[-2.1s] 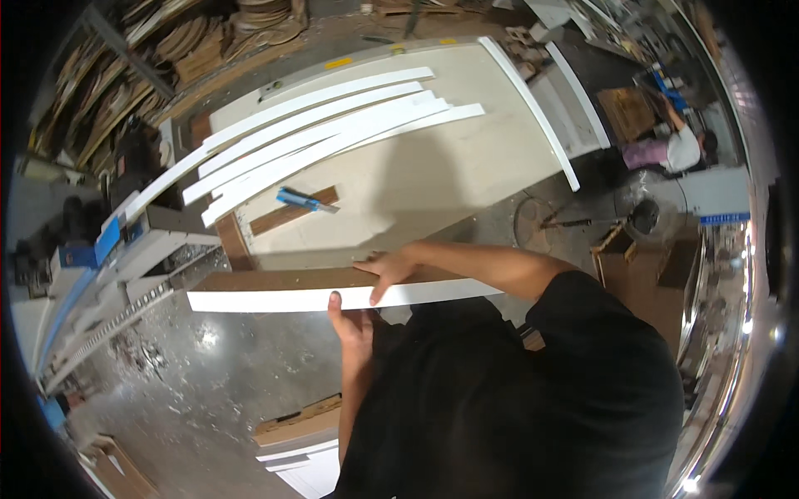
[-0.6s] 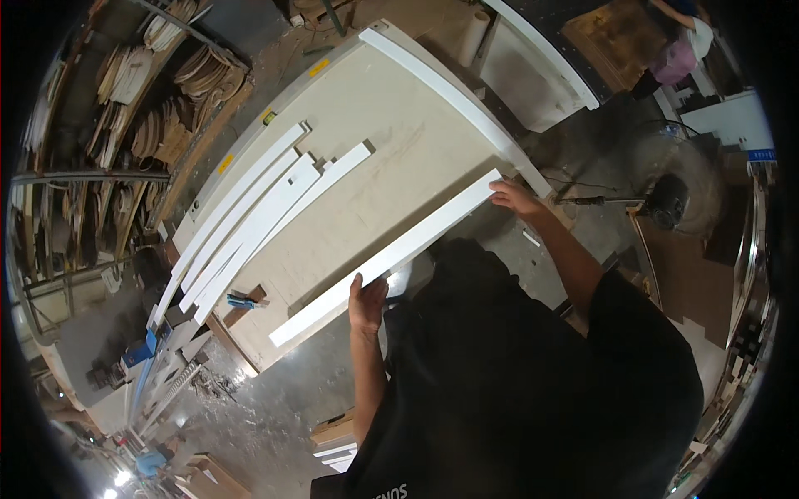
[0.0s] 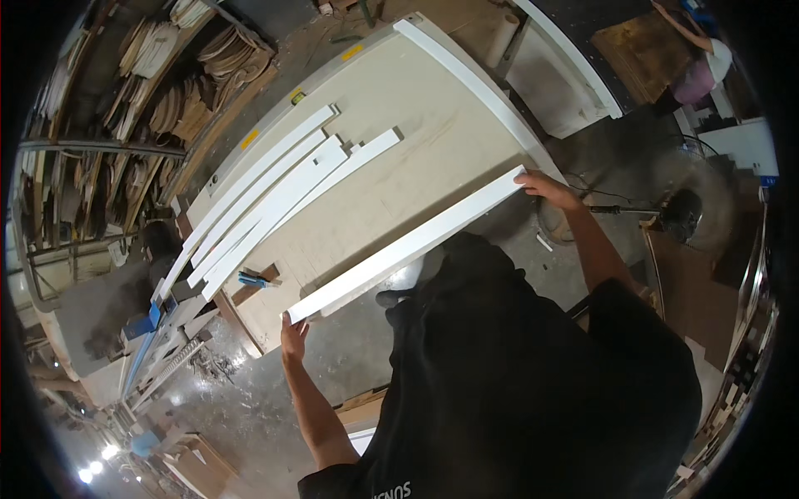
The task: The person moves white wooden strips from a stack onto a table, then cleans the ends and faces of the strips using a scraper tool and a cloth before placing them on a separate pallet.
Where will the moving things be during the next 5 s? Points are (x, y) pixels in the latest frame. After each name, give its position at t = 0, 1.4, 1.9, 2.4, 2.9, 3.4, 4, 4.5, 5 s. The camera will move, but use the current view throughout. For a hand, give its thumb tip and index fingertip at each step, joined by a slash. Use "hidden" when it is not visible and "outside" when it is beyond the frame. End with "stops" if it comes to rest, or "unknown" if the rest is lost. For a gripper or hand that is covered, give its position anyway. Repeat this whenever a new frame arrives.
squared stack of white strips: (406, 245) (429, 224) (413, 236) (402, 245) stops
long white strips: (256, 166) (256, 166) (256, 166) (256, 166) (256, 166) (256, 166) (268, 163) (229, 199) (234, 273)
left hand: (280, 313)/(289, 310) (324, 304)/(316, 295) (328, 298)/(318, 290) (309, 297)/(301, 286) (269, 287)/(258, 266) (254, 257)/(237, 240) (253, 196)/(243, 184) (217, 234)/(210, 223) (243, 297)/(229, 283)
right hand: (521, 180)/(513, 176) (537, 170)/(532, 144) (543, 167)/(540, 139) (543, 269)/(548, 252) (489, 337)/(494, 324) (449, 320)/(456, 305) (467, 367)/(475, 357) (432, 366)/(440, 353) (277, 335)/(267, 314)

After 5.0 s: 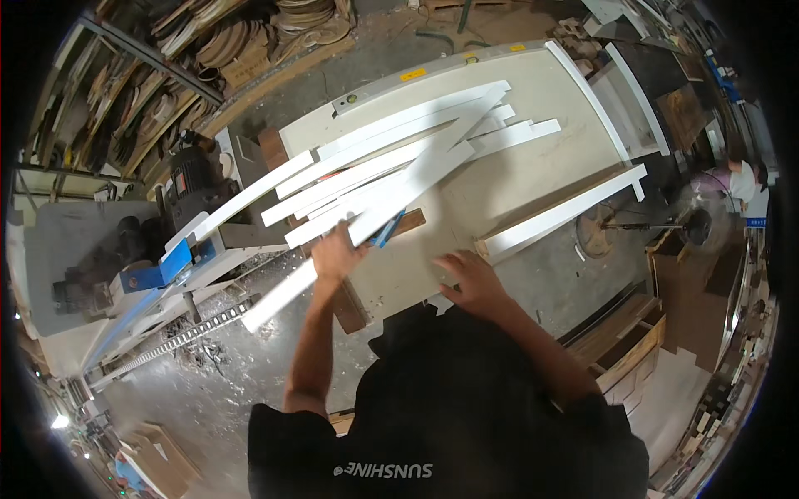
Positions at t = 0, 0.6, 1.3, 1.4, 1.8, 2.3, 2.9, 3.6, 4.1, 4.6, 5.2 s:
long white strips: (393, 203) (396, 232) (411, 258) (410, 265) (418, 266) (437, 259) stops
bundle of white chipboard strips: (387, 188) (387, 188) (387, 188) (387, 188) (387, 188) (446, 181) (440, 167) (450, 169) (427, 147) (419, 150) (436, 159)
left hand: (368, 244)/(346, 225) (376, 259)/(364, 241) (395, 278)/(382, 262) (398, 281)/(387, 266) (388, 229)/(381, 214) (361, 249)/(346, 231) (372, 230)/(363, 211) (374, 235)/(370, 213) (346, 218)/(337, 196) (351, 222)/(340, 201) (335, 242)/(325, 221)
right hand: (444, 286)/(439, 258) (421, 223)/(411, 212) (433, 246)/(425, 237) (432, 249)/(426, 244) (435, 255)/(435, 245) (447, 199)/(444, 191) (460, 181)/(454, 174) (464, 186)/(455, 178) (439, 173)/(425, 158) (440, 176)/(425, 159) (446, 170)/(436, 162)

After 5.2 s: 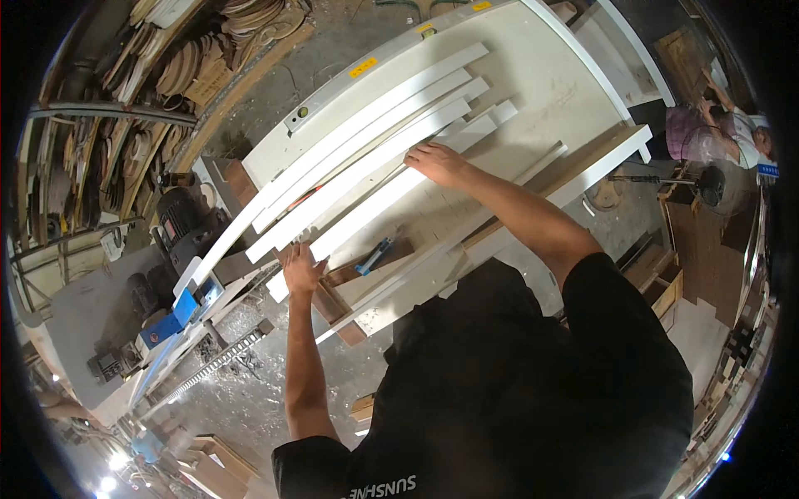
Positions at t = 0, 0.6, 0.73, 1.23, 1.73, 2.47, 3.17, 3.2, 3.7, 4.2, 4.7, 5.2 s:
bundle of white chipboard strips: (381, 200) (379, 202) (378, 206) (405, 232) (411, 242) (407, 250) (402, 236) (403, 236) (404, 241) (432, 230) (434, 215) (232, 247)
left hand: (324, 259)/(309, 242) (333, 255)/(316, 243) (333, 259)/(316, 246) (357, 290)/(343, 273) (369, 291)/(356, 277) (358, 274)/(353, 250) (382, 273)/(361, 251) (385, 275)/(363, 252) (417, 275)/(387, 235) (434, 250)/(413, 208) (434, 237)/(413, 196) (310, 278)/(239, 205)
right hand: (420, 166)/(409, 159) (425, 166)/(413, 161) (432, 170)/(418, 165) (454, 201)/(439, 185) (458, 230)/(434, 200) (464, 227)/(445, 198) (443, 217)/(426, 196) (445, 219)/(428, 198) (447, 208)/(442, 188) (486, 270)/(487, 260) (482, 285)/(484, 273) (355, 306)/(324, 198)

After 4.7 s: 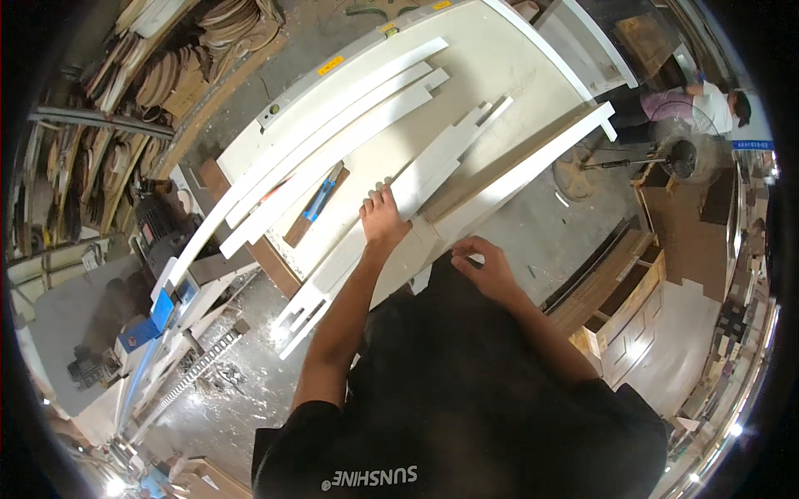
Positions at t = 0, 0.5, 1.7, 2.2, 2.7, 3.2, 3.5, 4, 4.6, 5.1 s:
bundle of white chipboard strips: (402, 200) (196, 170) (344, 252) (333, 261) (337, 254) (354, 234) (354, 245) (368, 241) stops
left hand: (404, 222)/(381, 182) (267, 213)/(208, 154) (306, 279)/(322, 270) (237, 344)/(233, 351) (259, 315)/(248, 318) (299, 297)/(274, 294) (311, 311)/(261, 297) (303, 176)/(276, 159) (288, 198)/(273, 182) (292, 205)/(277, 185)
right hand: (454, 259)/(455, 248) (319, 271)/(289, 164) (396, 237)/(363, 208) (391, 238)/(353, 210) (392, 231)/(354, 204) (397, 227)/(362, 201) (390, 237)/(359, 216) (389, 284)/(373, 259) (443, 281)/(440, 265) (427, 273)/(423, 255)

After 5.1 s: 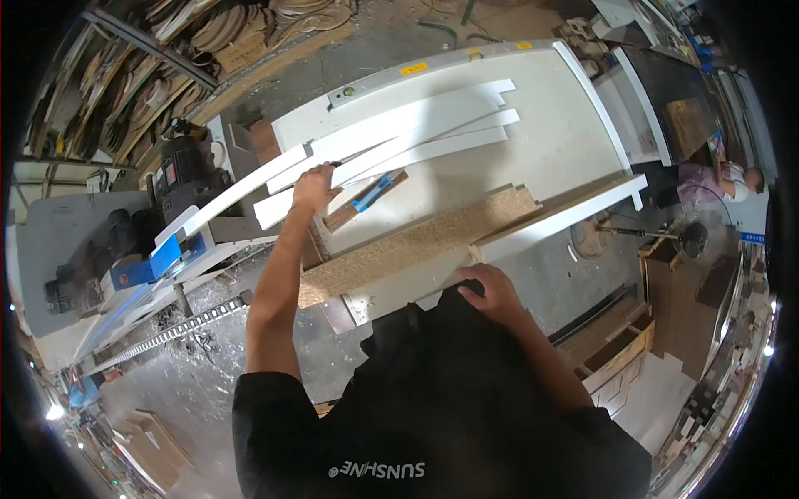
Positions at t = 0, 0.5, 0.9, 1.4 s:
pair of white chipboard strips: (387, 152) (439, 135) (308, 110) (392, 221)
left hand: (339, 191)/(329, 167) (371, 220)/(353, 195) (365, 231)/(317, 201) (369, 237)/(357, 229)
right hand: (462, 290)/(463, 272) (399, 208)/(412, 187) (354, 172)/(362, 141) (415, 225)/(408, 204)

